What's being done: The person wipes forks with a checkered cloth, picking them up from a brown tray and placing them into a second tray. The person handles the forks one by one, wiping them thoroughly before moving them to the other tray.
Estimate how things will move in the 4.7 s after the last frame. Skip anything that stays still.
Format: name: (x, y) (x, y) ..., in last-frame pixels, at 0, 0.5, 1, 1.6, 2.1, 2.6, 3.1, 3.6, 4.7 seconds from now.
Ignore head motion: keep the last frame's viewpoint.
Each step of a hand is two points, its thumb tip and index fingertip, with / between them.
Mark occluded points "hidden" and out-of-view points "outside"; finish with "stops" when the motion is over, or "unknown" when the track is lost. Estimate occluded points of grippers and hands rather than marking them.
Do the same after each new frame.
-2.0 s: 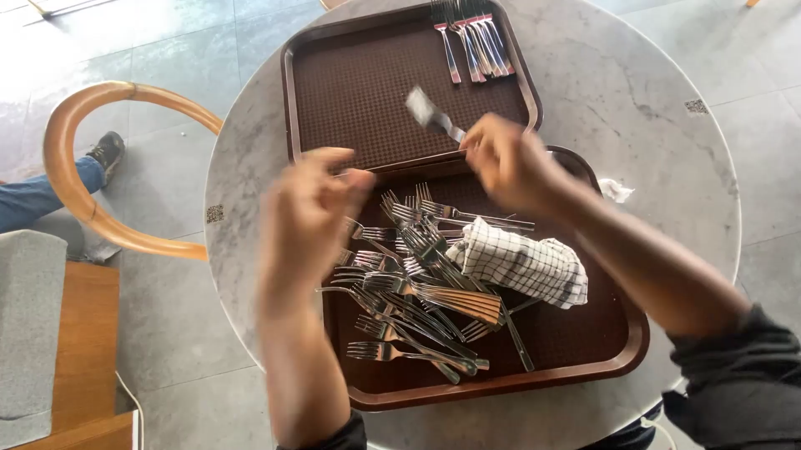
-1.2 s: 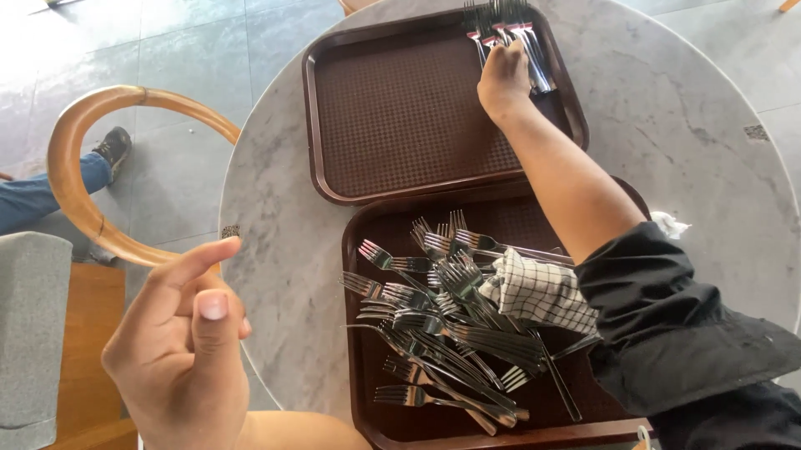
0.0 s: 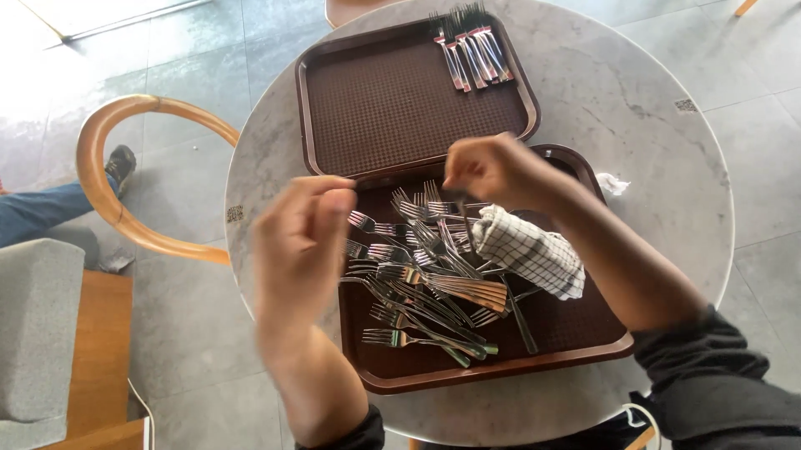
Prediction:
silver metal fork: (461, 202) (509, 191) (327, 154) (350, 158) (356, 162) (508, 188) (510, 193) (512, 195) (524, 204)
white checkered cloth: (528, 252) (528, 252) (520, 272) (512, 252) (496, 236) (550, 163) (587, 151) (549, 171) (577, 169)
left hand: (343, 190)/(354, 194) (476, 227)/(477, 251) (327, 172)/(346, 209) (352, 176)/(366, 215) (358, 178)/(370, 217) (504, 204)/(505, 223) (512, 205)/(506, 234) (516, 208)/(509, 237) (523, 218)/(509, 250)
right hand: (452, 187)/(453, 193) (540, 183)/(533, 169) (503, 260)/(511, 238) (518, 244)/(512, 229) (494, 233)/(483, 213) (547, 179)/(544, 157) (578, 158)/(606, 97) (531, 170)/(513, 158) (541, 175)/(549, 158)

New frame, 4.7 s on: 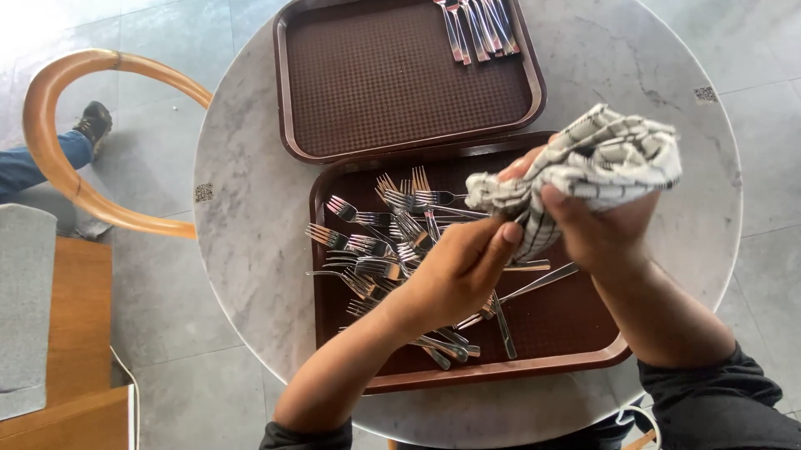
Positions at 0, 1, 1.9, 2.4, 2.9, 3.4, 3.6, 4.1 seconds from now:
silver metal fork: (519, 210) (501, 194) (504, 247) (489, 231) (501, 166) (507, 218) (507, 212) (503, 209)
white checkered cloth: (582, 165) (576, 146) (586, 209) (657, 166) (524, 162) (535, 198) (537, 194) (537, 191)
left hand: (517, 234)/(498, 265) (497, 204)/(494, 208) (469, 249)/(427, 267) (447, 237)/(413, 260) (487, 207)/(484, 210) (494, 228)/(490, 254) (497, 231)/(487, 259) (491, 224)/(485, 255)
right hand: (542, 184)/(553, 161) (579, 130)/(568, 108) (573, 249)/(560, 146) (634, 200)/(645, 93) (540, 157)/(528, 106) (515, 199)/(548, 139) (511, 201)/(543, 141) (518, 199)/(549, 143)

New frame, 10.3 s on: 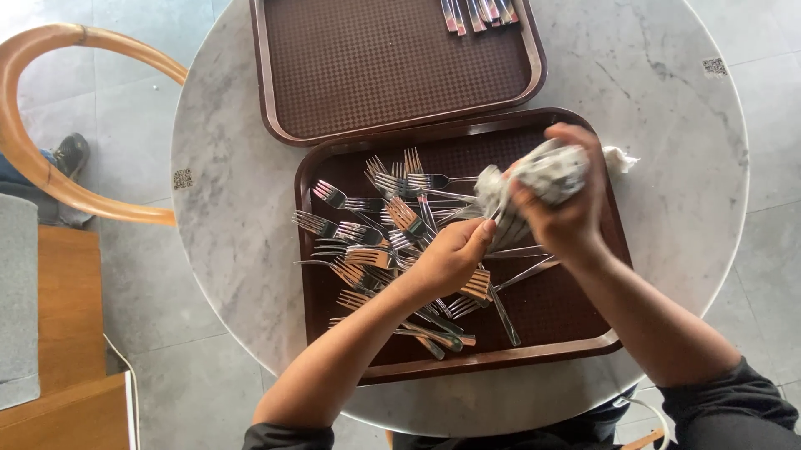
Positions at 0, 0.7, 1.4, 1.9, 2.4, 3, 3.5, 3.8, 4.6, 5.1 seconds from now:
silver metal fork: (502, 204) (485, 203) (511, 208) (511, 209) (513, 210) (502, 210) (503, 213) (507, 213) (516, 217) (509, 220)
white checkered cloth: (533, 183) (538, 180) (552, 183) (552, 182) (554, 185) (533, 193) (537, 191) (546, 189) (561, 184) (548, 189)
left hand: (489, 223)/(494, 245) (469, 206)/(475, 214) (490, 225)/(485, 237) (488, 221)/(482, 236) (491, 222)/(485, 243) stops
right hand: (515, 179)/(554, 130) (581, 148)/(550, 122) (534, 175)/(552, 119) (528, 180)/(552, 120) (524, 187)/(551, 123) (516, 196)/(545, 126) (526, 188)/(552, 125) (527, 188)/(556, 124) (538, 187)/(564, 122) (531, 190)/(560, 120)

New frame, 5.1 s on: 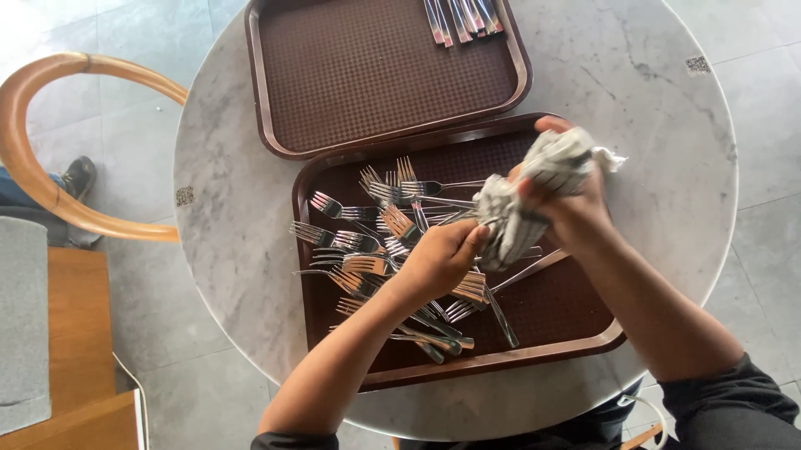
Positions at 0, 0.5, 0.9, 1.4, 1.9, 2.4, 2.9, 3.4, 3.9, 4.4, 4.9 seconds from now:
silver metal fork: (498, 222) (492, 225) (511, 234) (519, 254) (505, 255) (504, 255) (499, 254) (499, 255) (498, 254) (461, 260) (422, 238)
white checkered cloth: (533, 191) (531, 197) (556, 205) (565, 231) (551, 226) (548, 225) (542, 222) (542, 223) (539, 232) (507, 334) (549, 250)
left hand: (483, 226)/(476, 250) (482, 228)/(476, 252) (493, 245)/(473, 266) (492, 266)/(481, 289) (486, 268)/(476, 287) (486, 266)/(475, 284) (480, 261)/(470, 279) (482, 262)/(469, 281) (479, 264)/(468, 275) (474, 266)/(485, 288) (421, 252)/(448, 273)
right hand: (516, 192)/(541, 125) (507, 209)/(531, 127) (537, 224)/(563, 139) (538, 244)/(569, 156) (516, 246)/(555, 153) (520, 235)/(556, 153) (520, 235)/(540, 158) (520, 234)/(543, 158) (523, 242)/(540, 162) (487, 356)/(522, 343) (555, 252)/(553, 238)

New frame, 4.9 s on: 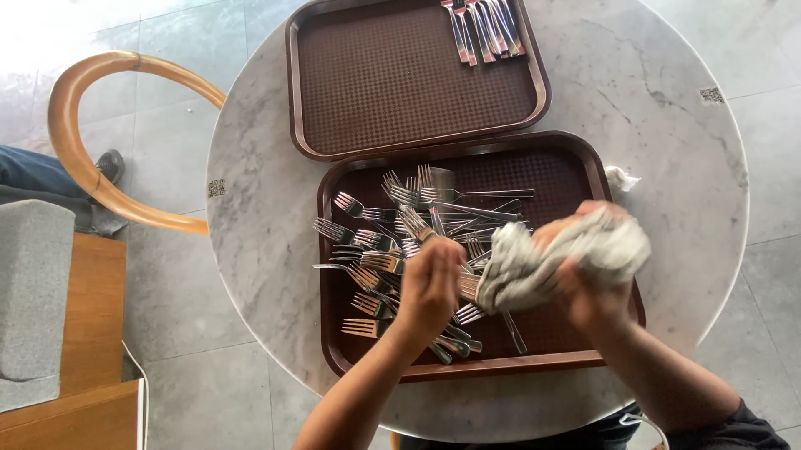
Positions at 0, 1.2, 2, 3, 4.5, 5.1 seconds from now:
silver metal fork: (441, 238) (509, 274) stops
white checkered cloth: (561, 257) (548, 257) (536, 263) (531, 265) (545, 253) (544, 252)
left hand: (439, 250)/(463, 272) (499, 277)/(489, 299) (500, 277)/(493, 296) (499, 275)/(489, 300) (497, 272)/(491, 292) (494, 272)/(491, 292)
right hand: (566, 260)/(564, 246) (523, 258)/(520, 253) (511, 258)/(519, 257) (510, 260)/(516, 260) (505, 252)/(516, 249) (519, 250)/(523, 253)

